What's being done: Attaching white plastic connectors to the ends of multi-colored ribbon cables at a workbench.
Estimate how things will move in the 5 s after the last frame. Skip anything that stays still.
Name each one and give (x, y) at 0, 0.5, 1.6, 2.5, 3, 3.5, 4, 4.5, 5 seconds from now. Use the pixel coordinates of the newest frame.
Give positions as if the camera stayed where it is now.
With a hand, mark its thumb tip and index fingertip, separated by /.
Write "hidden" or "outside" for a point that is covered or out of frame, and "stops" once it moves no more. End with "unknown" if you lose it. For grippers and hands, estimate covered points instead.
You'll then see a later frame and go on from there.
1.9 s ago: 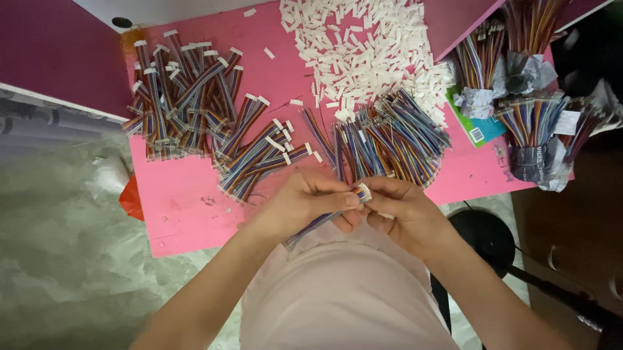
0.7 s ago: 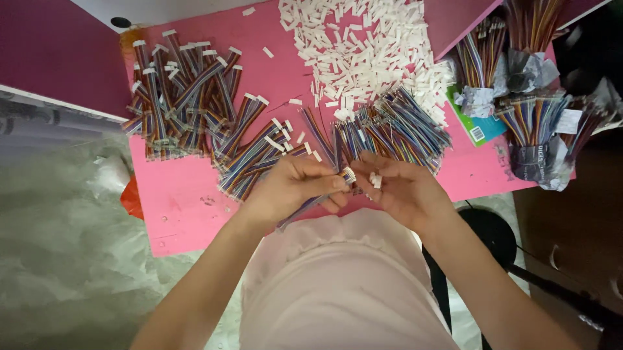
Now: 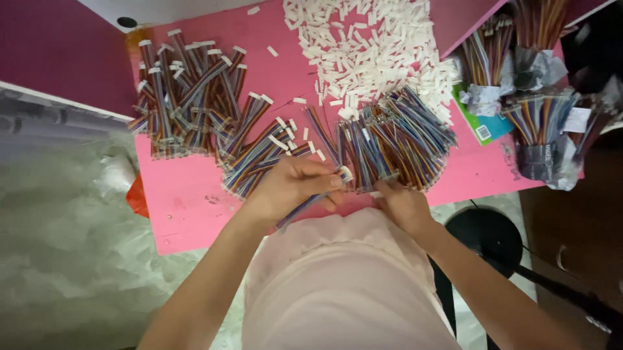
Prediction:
multicolored ribbon cable: (311, 202) (321, 211) (312, 206) (313, 202) (357, 190) (347, 189) (337, 182) (326, 181) (230, 159)
white plastic connector: hidden (367, 184) (369, 183) (372, 188) (369, 188) (366, 178) (361, 180) (346, 178) (261, 148)
left hand: (338, 184)/(342, 191) (347, 191)/(353, 197) (351, 189)/(354, 201) (355, 193)/(352, 203) (358, 201)/(357, 211) (352, 190)/(351, 205) (347, 186)/(335, 194) (330, 183)/(327, 187) (349, 185)/(327, 183)
right hand: (377, 202)/(379, 189) (374, 181)/(370, 185) (383, 179)/(371, 173) (380, 190)/(370, 179) (376, 187)/(367, 183) (371, 181)/(366, 175) (368, 180)/(363, 176) (354, 179)/(348, 176) (357, 202)/(360, 196)

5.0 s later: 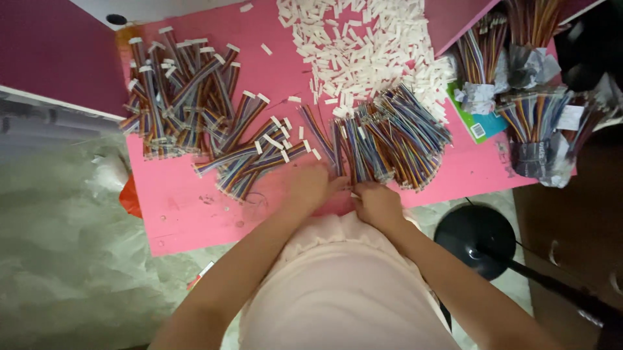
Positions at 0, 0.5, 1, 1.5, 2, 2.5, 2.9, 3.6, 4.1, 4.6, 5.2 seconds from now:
multicolored ribbon cable: (338, 150) (344, 142) (343, 120) (327, 167) (328, 214) (327, 209) (328, 212) (324, 214) (319, 200) (317, 222) (310, 223)
left hand: (345, 183)/(323, 181) (350, 175)/(342, 180) (352, 172)/(361, 167) (327, 119)/(339, 116) (365, 176)/(369, 182) (363, 173)/(368, 178) (367, 178)/(369, 186) (360, 180)/(365, 185) (353, 165)/(360, 171) (356, 191)/(364, 194) (354, 198)/(357, 206)
right hand: (353, 200)/(356, 194) (350, 187)/(349, 199) (357, 182)/(356, 184) (357, 219)/(357, 224) (375, 149)/(370, 164) (390, 148)/(401, 184) (381, 152)/(373, 166) (378, 151)/(354, 160) (406, 136)/(361, 134) (380, 181)/(363, 173) (385, 187)/(369, 177)

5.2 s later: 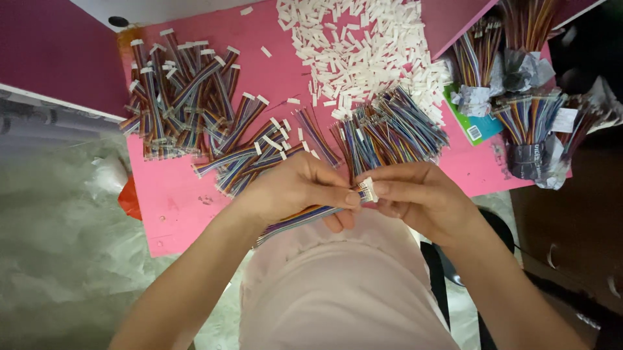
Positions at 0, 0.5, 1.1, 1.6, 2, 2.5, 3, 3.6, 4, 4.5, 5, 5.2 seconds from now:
multicolored ribbon cable: (226, 159) (226, 159) (226, 159) (226, 159) (226, 159) (226, 159) (226, 159) (226, 159) (226, 159) (202, 164) hidden hidden
multicolored ribbon cable: (310, 215) (306, 213) (306, 211) (302, 212) (307, 212) (300, 219) (322, 209) (326, 178) (315, 179) hidden hidden hidden
white plastic connector: (370, 190) (369, 187) (368, 190) (366, 188) (369, 193) (361, 181) (353, 190) (353, 175) (339, 177) hidden hidden hidden
bunch of ribbon cables with white connectors: (252, 162) (252, 162) (252, 162) (252, 162) (252, 162) (252, 162) (252, 162) (252, 162) (252, 162) (240, 148) stops
pile of bare ribbon cables: (391, 133) (391, 133) (391, 133) (391, 133) (391, 133) (391, 133) (391, 133) (391, 133) (391, 133) (391, 133) (374, 123) (375, 122)
left hand: (353, 197)/(355, 206) (355, 198)/(354, 207) (353, 197)/(351, 209) (354, 200)/(348, 210) (354, 200)/(351, 210) (357, 191)/(348, 206) (338, 200)/(334, 210) (338, 187)/(330, 193) (328, 187)/(324, 196) (272, 174)/(240, 118) (267, 163)/(247, 151) (268, 156)/(247, 152)
right hand: (384, 187)/(367, 177) (381, 185)/(366, 177) (381, 189)/(365, 180) (377, 187)/(364, 178) (378, 192)/(365, 186) (366, 184)/(361, 176) (359, 194)/(354, 189) (361, 174)/(355, 168) (345, 178)/(339, 173) (355, 172)/(352, 171) (333, 165)/(350, 158) (337, 163)/(349, 155)

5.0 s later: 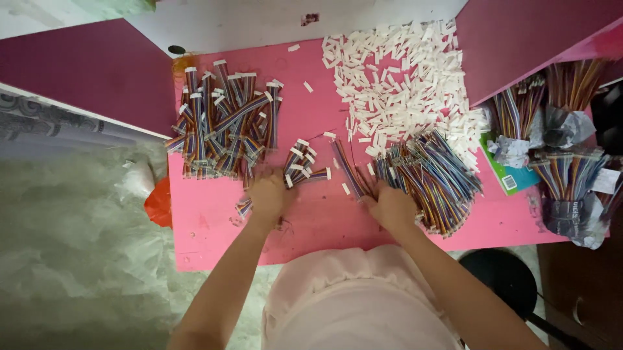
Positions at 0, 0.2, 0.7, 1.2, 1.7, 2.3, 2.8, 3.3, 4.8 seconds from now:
bunch of ribbon cables with white connectors: (282, 181) (283, 181) (200, 112) (256, 125) stops
pile of bare ribbon cables: (426, 182) (428, 182) (426, 181) (421, 184) (411, 201) (417, 206) (420, 188) (404, 183) (460, 181)
handful of white connectors: hidden hidden hidden hidden hidden hidden (403, 92) (443, 112) (451, 126)
left hand: (297, 191)/(279, 177) (300, 185)/(280, 179) (227, 125)/(199, 107) (348, 188)/(320, 147) (288, 102)/(257, 93) (344, 146)/(327, 127) (443, 243)/(454, 213) (449, 219)/(458, 207) (450, 183)/(442, 173)
right hand: (363, 200)/(380, 194) (368, 199)/(380, 191) (358, 205)/(379, 191) (362, 205)/(377, 206) (393, 224)/(393, 229) (375, 128)/(386, 101) (382, 106)/(383, 98) (451, 82)/(436, 91) (449, 96)/(437, 96)

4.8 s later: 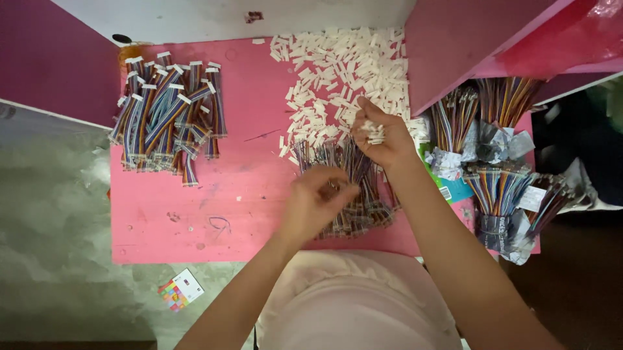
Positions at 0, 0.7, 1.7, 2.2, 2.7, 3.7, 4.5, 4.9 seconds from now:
multicolored ribbon cable: hidden (337, 124) (332, 181) (328, 218) (322, 218) (314, 222) (299, 228) (298, 226)
white plastic connector: hidden hidden hidden hidden hidden (356, 183) (357, 202) (356, 202)
handful of white connectors: (374, 133) (372, 176) (380, 216) (397, 176) (395, 178) (382, 200) (391, 211) (392, 212)
left hand: (353, 191)/(348, 180) (338, 162)/(334, 138) (324, 135)/(335, 139) (348, 189)/(354, 191) (347, 187)/(352, 191) (337, 192)/(345, 198) (339, 210)/(344, 218) (341, 210)/(343, 219)
right hand: (372, 102)/(362, 102) (351, 150)/(348, 161) (350, 223)/(347, 227) (358, 169)/(352, 184) (359, 169)/(343, 178) (369, 177)/(354, 172) (368, 200)/(359, 195) (365, 200)/(356, 194)

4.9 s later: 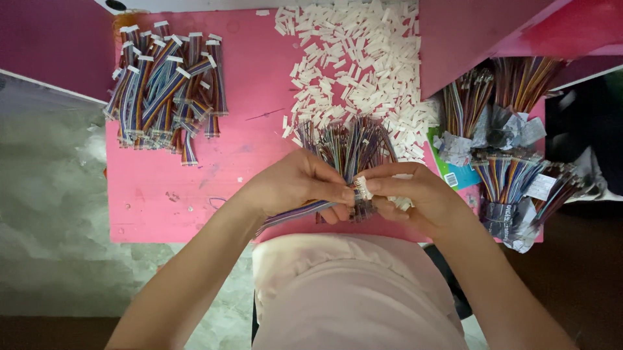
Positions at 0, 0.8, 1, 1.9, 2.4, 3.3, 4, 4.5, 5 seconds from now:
multicolored ribbon cable: (303, 210) (299, 207) (301, 207) (301, 212) (336, 188) (331, 186) (330, 189) (329, 187) (321, 192)
handful of white connectors: (400, 197) (400, 176) (400, 178) (392, 181) (390, 175) (391, 179) (391, 176) (388, 178) (392, 174)
left hand: (348, 194)/(350, 203) (348, 195)/(348, 203) (349, 192)/(348, 202) (346, 193)/(347, 203) (346, 196)/(346, 204) (347, 189)/(342, 202) (345, 196)/(332, 204) (347, 190)/(338, 198) (345, 200)/(344, 192)
right hand: (373, 185)/(363, 178) (369, 187)/(361, 180) (373, 187)/(364, 180) (361, 189)/(357, 185) (360, 185)/(357, 184) (360, 182)/(355, 177) (365, 181)/(359, 177) (360, 180)/(355, 177) (369, 171)/(366, 169)

